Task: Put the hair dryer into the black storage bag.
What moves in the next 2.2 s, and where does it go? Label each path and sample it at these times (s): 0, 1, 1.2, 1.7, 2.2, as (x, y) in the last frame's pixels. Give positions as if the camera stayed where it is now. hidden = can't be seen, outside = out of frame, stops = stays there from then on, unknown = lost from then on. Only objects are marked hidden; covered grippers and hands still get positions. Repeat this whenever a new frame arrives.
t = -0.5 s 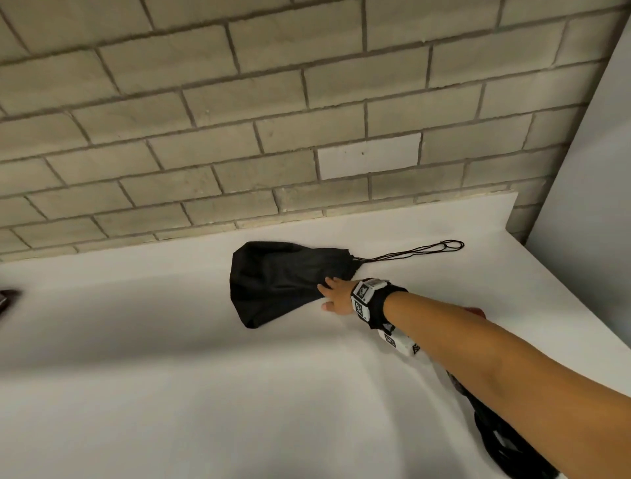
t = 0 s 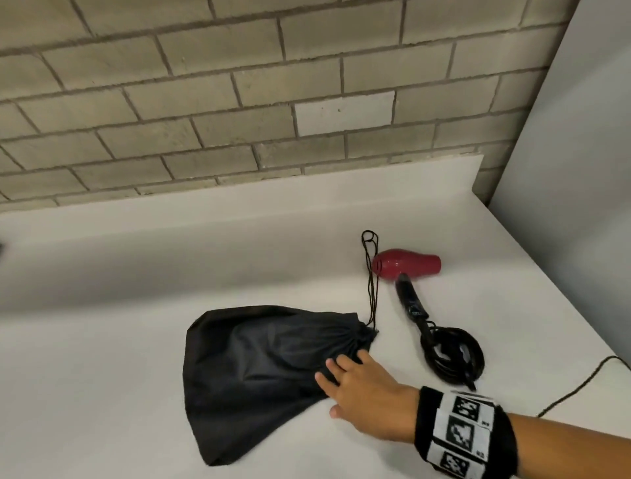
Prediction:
black drawstring storage bag: hidden hidden (286, 393) (305, 360) (318, 350)

